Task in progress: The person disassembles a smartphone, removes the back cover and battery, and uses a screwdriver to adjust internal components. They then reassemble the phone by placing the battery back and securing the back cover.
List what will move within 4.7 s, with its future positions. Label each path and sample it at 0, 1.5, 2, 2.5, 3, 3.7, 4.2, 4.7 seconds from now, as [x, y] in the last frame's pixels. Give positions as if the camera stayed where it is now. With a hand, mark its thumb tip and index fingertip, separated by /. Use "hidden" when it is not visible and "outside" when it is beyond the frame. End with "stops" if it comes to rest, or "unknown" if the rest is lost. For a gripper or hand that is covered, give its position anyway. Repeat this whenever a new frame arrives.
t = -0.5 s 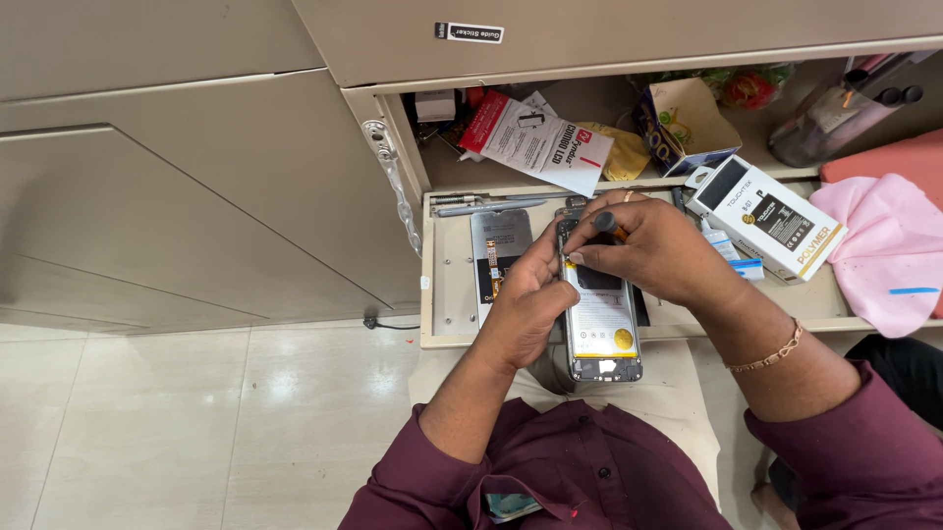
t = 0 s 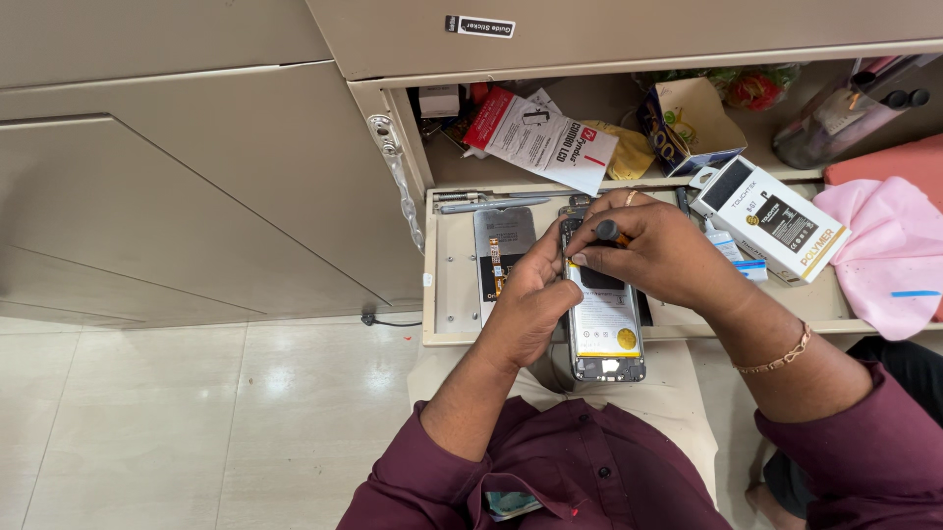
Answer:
black and orange precision screwdriver: [616, 237] [624, 200] [625, 201] [626, 201] [626, 202] [628, 204] [626, 207] [618, 219]
right hand: [584, 261]/[574, 250] [606, 222]/[669, 143] [610, 220]/[672, 149] [612, 215]/[675, 148] [608, 221]/[669, 154] [610, 225]/[674, 160] [607, 227]/[669, 161] [590, 246]/[651, 189]

